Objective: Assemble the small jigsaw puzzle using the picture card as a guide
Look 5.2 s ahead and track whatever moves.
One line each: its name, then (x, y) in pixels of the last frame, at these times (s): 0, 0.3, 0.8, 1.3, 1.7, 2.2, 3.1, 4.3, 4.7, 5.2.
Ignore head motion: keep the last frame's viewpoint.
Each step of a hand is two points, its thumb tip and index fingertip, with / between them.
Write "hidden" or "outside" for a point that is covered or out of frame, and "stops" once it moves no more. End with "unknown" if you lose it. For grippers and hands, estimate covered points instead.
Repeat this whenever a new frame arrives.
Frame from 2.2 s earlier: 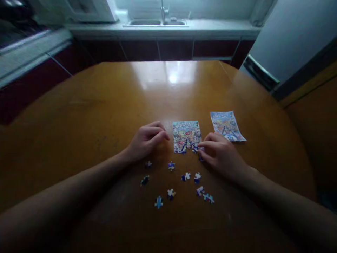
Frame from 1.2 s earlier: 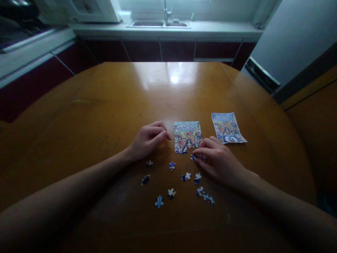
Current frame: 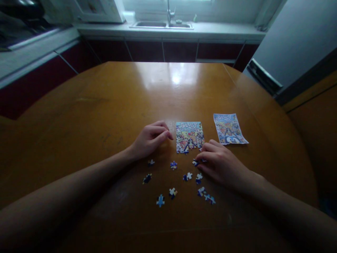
white and dark blue patterned puzzle piece: (195, 162) (195, 163) (195, 160) (197, 149) stops
right hand: (198, 165)/(197, 165) (198, 164)/(198, 165) (198, 162)/(199, 162) (200, 151)/(201, 152) (200, 151)/(201, 153) (200, 152)/(199, 156) (209, 146)/(200, 149) (205, 150)/(192, 147) (208, 144)/(196, 141) (211, 139)/(204, 140)

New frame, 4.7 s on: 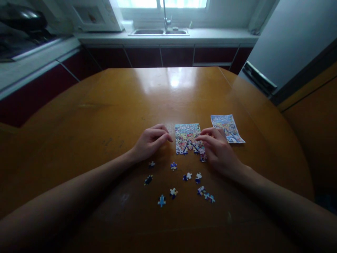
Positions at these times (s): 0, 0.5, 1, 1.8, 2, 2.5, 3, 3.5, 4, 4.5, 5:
right hand: (206, 144)/(195, 142) (209, 139)/(203, 140) (211, 138)/(204, 139) (207, 150)/(199, 147) (202, 173)/(198, 176) (200, 176)/(197, 179) (201, 176)/(198, 180) (201, 169)/(200, 173) (205, 162)/(202, 165) (209, 149)/(205, 151) (214, 144)/(209, 147)

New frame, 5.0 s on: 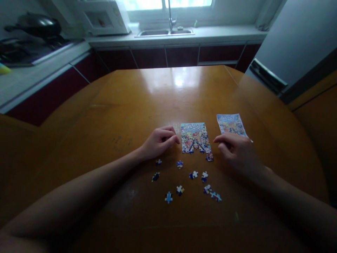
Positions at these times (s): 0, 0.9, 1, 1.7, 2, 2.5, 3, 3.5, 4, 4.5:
blue and white puzzle piece: (216, 196) (216, 196) (216, 196) (214, 195) (215, 193) (215, 191) (213, 187) (201, 151) (199, 149) (197, 150)
left hand: (177, 138)/(179, 145) (177, 137)/(179, 145) (177, 137)/(179, 145) (177, 138)/(179, 145) (178, 137)/(179, 144) (178, 138)/(179, 145) (178, 137)/(179, 144) (178, 138)/(180, 145) (179, 138)/(180, 145) (184, 154)/(193, 149)
right hand: (220, 143)/(215, 146) (212, 171)/(208, 174) (211, 173)/(208, 177) (218, 192)/(222, 195) (219, 197)/(220, 198) (221, 191)/(220, 192) (220, 187)/(217, 191) (206, 153)/(204, 154) (201, 150)/(199, 151) (201, 151)/(199, 152)

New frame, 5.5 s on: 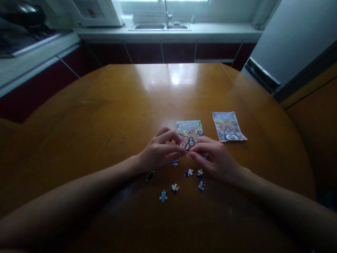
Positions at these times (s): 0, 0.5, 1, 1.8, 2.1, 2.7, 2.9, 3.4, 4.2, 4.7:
blue and white puzzle piece: (188, 154) (188, 154) (188, 152) (193, 148) stops
left hand: (185, 155)/(186, 153) (186, 158)/(187, 152) (187, 156)/(188, 152) (183, 155)/(193, 149) (183, 155)/(192, 149) (182, 157)/(192, 149) (182, 157)/(190, 149) (182, 155)/(188, 150) (166, 125)/(172, 126) (166, 125)/(170, 126)
right hand: (192, 155)/(190, 158) (189, 155)/(191, 159) (190, 155)/(190, 151) (194, 150)/(193, 149) (197, 151)/(193, 151) (201, 148)/(195, 148) (202, 152)/(195, 152) (207, 143)/(196, 146) (227, 127)/(218, 127) (233, 124)/(224, 123)

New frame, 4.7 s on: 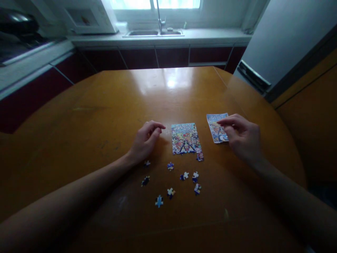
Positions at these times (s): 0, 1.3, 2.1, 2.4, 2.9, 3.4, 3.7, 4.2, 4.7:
left hand: (160, 129)/(165, 130) (165, 138)/(173, 133) (164, 133)/(169, 134) (164, 134)/(169, 135) (166, 134)/(170, 137) stops
right hand: (225, 126)/(217, 125) (217, 134)/(207, 135) (204, 161)/(199, 163) (199, 177)/(199, 180) (198, 176)/(203, 181) (198, 169)/(198, 173) (193, 177)/(191, 178) (193, 181)/(194, 182) (194, 189)/(199, 188)

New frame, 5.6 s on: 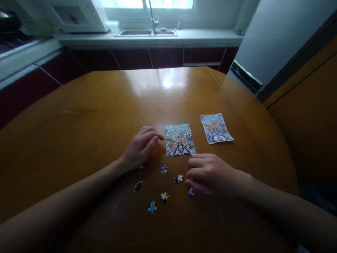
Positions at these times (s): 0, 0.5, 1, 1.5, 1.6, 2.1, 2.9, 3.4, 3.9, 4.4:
light blue puzzle piece: (152, 207) (152, 207) (152, 207) (153, 210) (153, 209) (182, 158) (182, 158) (181, 176) (183, 173) (183, 170)
left hand: (157, 137)/(163, 141) (163, 142)/(164, 140) (158, 135)/(163, 136) (158, 135)/(163, 136) (158, 135)/(163, 136) (165, 150)/(173, 149) (167, 159)/(177, 154) (167, 155)/(175, 151) stops
right hand: (187, 183)/(194, 185) (194, 157)/(196, 164) (184, 176)/(179, 176) (158, 209)/(161, 211) (158, 209)/(161, 211) (188, 158)/(186, 159) (186, 158)/(185, 161) (183, 172)/(188, 175) (185, 175)/(190, 175) (185, 173)/(187, 173)

